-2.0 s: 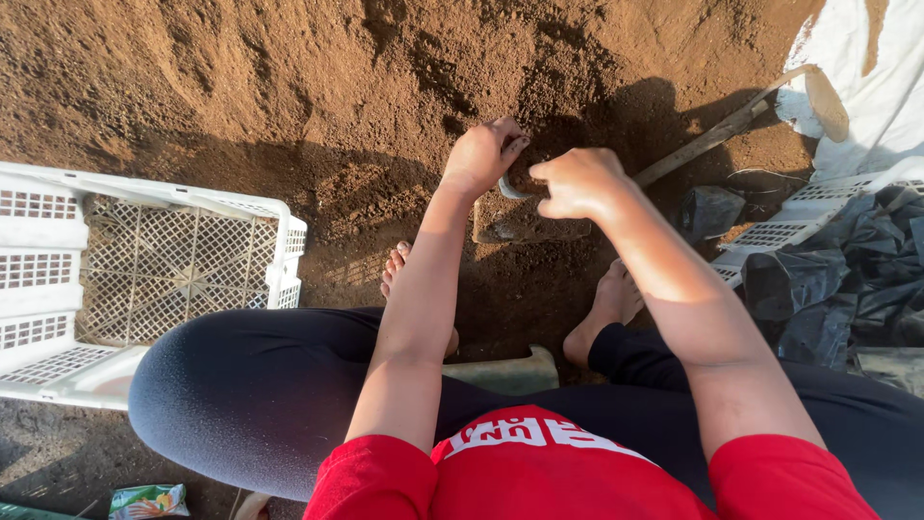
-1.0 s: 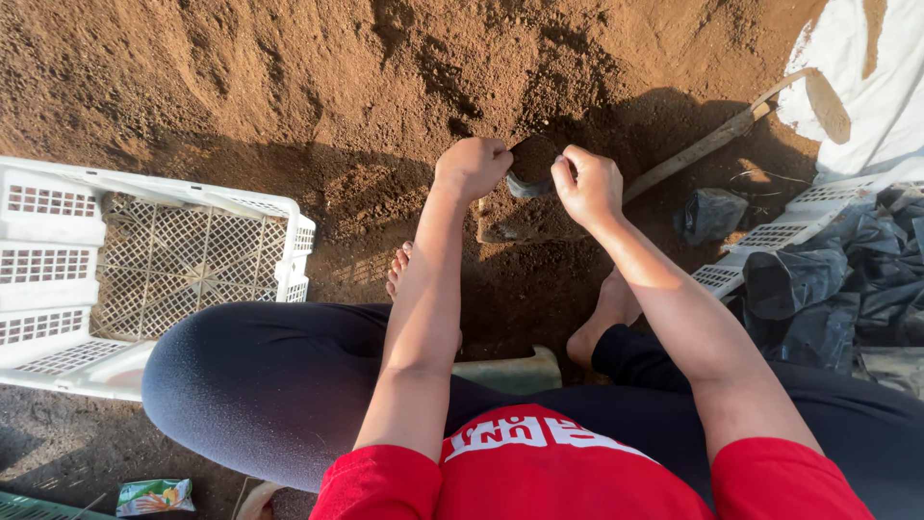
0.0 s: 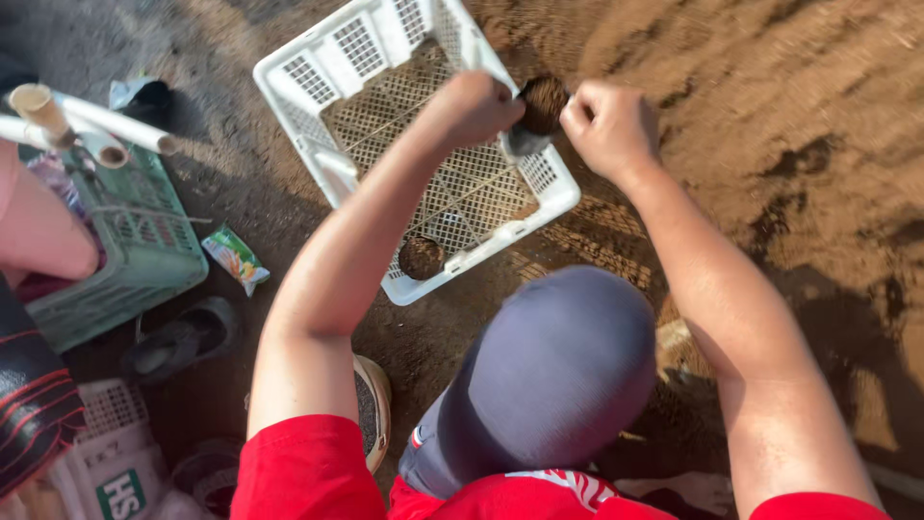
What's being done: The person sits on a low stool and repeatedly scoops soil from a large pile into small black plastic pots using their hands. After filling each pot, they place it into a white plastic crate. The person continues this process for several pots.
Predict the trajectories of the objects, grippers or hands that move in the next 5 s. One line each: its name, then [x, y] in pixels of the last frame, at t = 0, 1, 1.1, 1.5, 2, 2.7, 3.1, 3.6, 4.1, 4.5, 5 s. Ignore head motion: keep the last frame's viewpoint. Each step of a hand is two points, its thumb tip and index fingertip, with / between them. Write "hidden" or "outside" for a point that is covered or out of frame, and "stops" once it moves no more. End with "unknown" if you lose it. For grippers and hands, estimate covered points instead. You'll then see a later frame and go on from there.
small black plastic pot: [536, 113] [514, 175] [519, 177] hidden hidden [555, 204] stops
left hand: [523, 104]/[507, 111] [510, 189]/[503, 195] [515, 186]/[502, 192] [901, 182]/[900, 148] outside outside outside outside [917, 367]/[899, 353] [914, 355]/[899, 356] [923, 343]/outside
right hand: [568, 108]/[577, 113] [538, 179]/[539, 181] [547, 173]/[546, 170] [921, 176]/[916, 153] outside outside outside outside outside outside outside

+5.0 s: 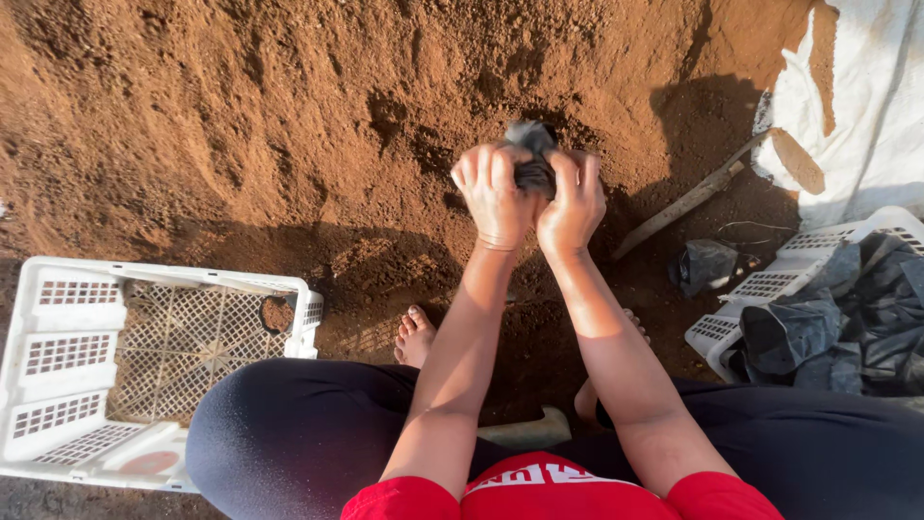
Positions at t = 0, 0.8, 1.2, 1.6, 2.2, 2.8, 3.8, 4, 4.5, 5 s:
small black plastic pot: [531, 157] [534, 157] [528, 165] [518, 209] [499, 199] [532, 170] [512, 222] stops
left hand: [521, 166]/[513, 159] [515, 169]/[496, 169] [511, 155]/[500, 177] [499, 181]/[509, 171] [477, 180]/[498, 181] [505, 163]/[507, 148] [497, 224]/[512, 195] [497, 220]/[515, 191] [500, 221]/[504, 190] [486, 182]/[498, 171]
right hand: [559, 177]/[564, 162] [540, 157]/[565, 176] [538, 159]/[561, 177] [603, 167]/[602, 166] [578, 144]/[573, 142] [553, 88]/[554, 94] [551, 147]/[548, 151] [572, 126]/[550, 130] [513, 179]/[506, 185] [516, 226]/[535, 227]

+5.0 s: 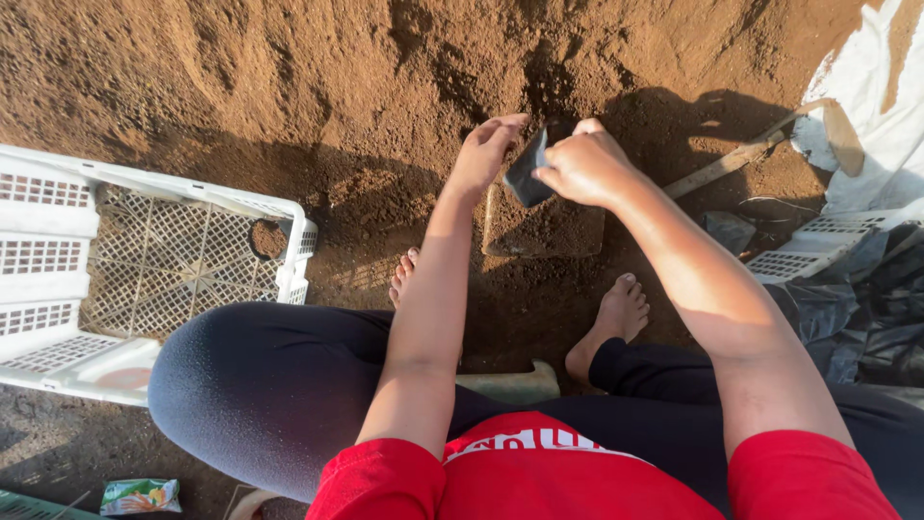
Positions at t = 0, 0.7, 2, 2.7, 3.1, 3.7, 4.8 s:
small black plastic pot: [528, 172] [569, 106] [574, 89] [617, 146] [535, 180] [543, 177] [541, 173]
left hand: [512, 123]/[527, 110] [471, 79]/[556, 93] [459, 82]/[556, 60] [562, 206]/[575, 196] [474, 94]/[478, 81] [582, 96]/[586, 94] [527, 160]/[546, 145]
right hand: [539, 178]/[560, 180] [565, 105]/[565, 99] [574, 114]/[573, 80] [614, 154]/[611, 146] [521, 222]/[536, 199] [595, 91]/[567, 98] [589, 76]/[571, 82]

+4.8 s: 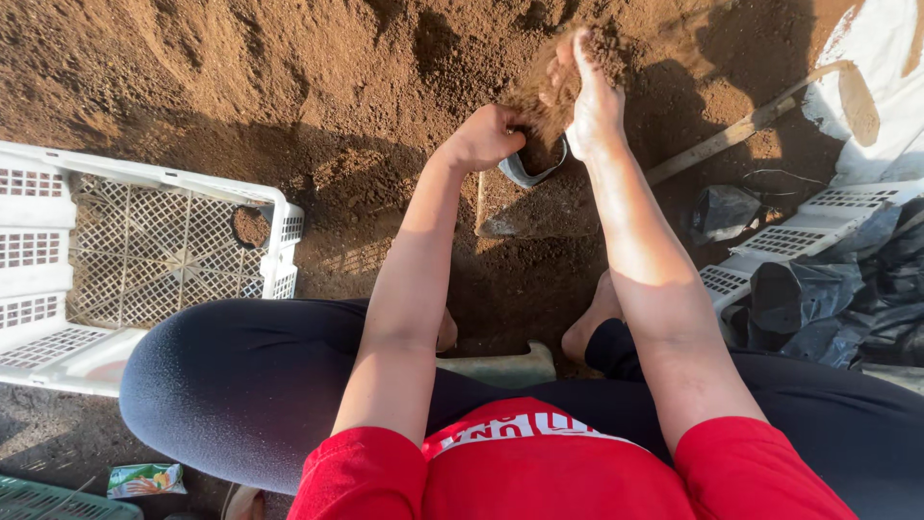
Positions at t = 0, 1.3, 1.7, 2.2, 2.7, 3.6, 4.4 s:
left hand: [519, 143]/[539, 127] [514, 155]/[539, 123] [512, 131]/[509, 121] [540, 129]/[542, 125] [518, 136]/[532, 124] [533, 151]/[519, 121] [524, 141]/[510, 140]
right hand: [583, 51]/[563, 58] [560, 172]/[562, 150] [566, 177]/[560, 159] [560, 192]/[566, 160] [546, 195]/[551, 161] [560, 188]/[547, 164] [567, 140]/[587, 153]

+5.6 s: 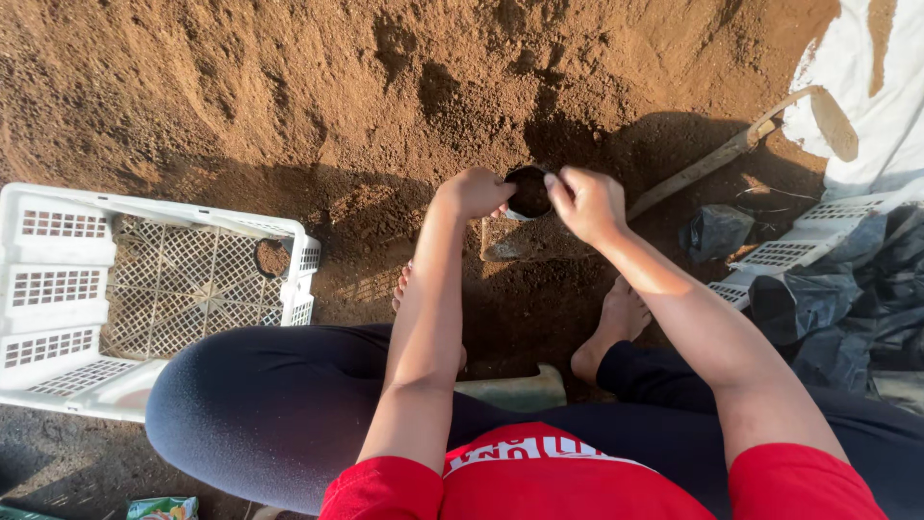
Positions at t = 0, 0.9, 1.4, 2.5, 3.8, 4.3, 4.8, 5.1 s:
left hand: [517, 178]/[503, 210] [542, 187]/[535, 177] [509, 190]/[520, 164] [491, 185]/[490, 188] [503, 184]/[501, 180] [505, 185]/[503, 190] stops
right hand: [553, 175]/[563, 189] [602, 85]/[575, 90] [577, 105]/[560, 135] [528, 207]/[534, 198] [550, 185]/[564, 195] [562, 173]/[570, 186] [522, 224]/[515, 186] [585, 139]/[584, 116]

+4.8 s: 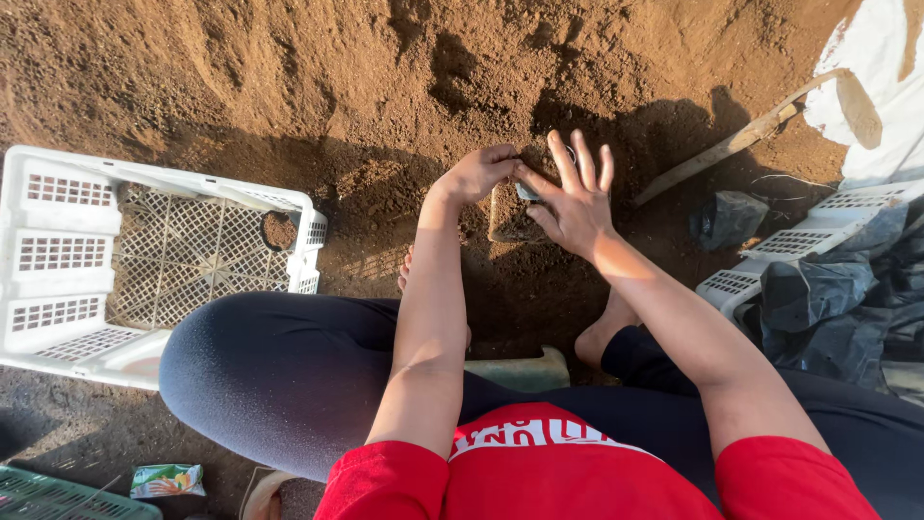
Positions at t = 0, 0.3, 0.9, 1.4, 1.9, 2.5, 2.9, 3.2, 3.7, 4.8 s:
small black plastic pot: [537, 173] [537, 170] [377, 113] [77, 325] [193, 317] hidden hidden hidden hidden [262, 262]
small black plastic pot: hidden hidden hidden hidden hidden hidden hidden hidden outside [583, 27]
left hand: [515, 167]/[514, 176] [514, 170]/[514, 177] [394, 76]/[393, 85] [176, 274]/[185, 280] [261, 303]/[267, 302] [263, 178]/[256, 172] [655, 55]/[660, 18] [863, 248]/[875, 215] outside [569, 60]/[557, 54]
right hand: [528, 208]/[522, 169] [596, 122]/[595, 98] [441, 74]/[466, 83] [194, 230]/[205, 222] [264, 263]/[274, 255] [294, 177]/[281, 160] [725, 33]/[732, 47] outside outside [592, 42]/[592, 50]

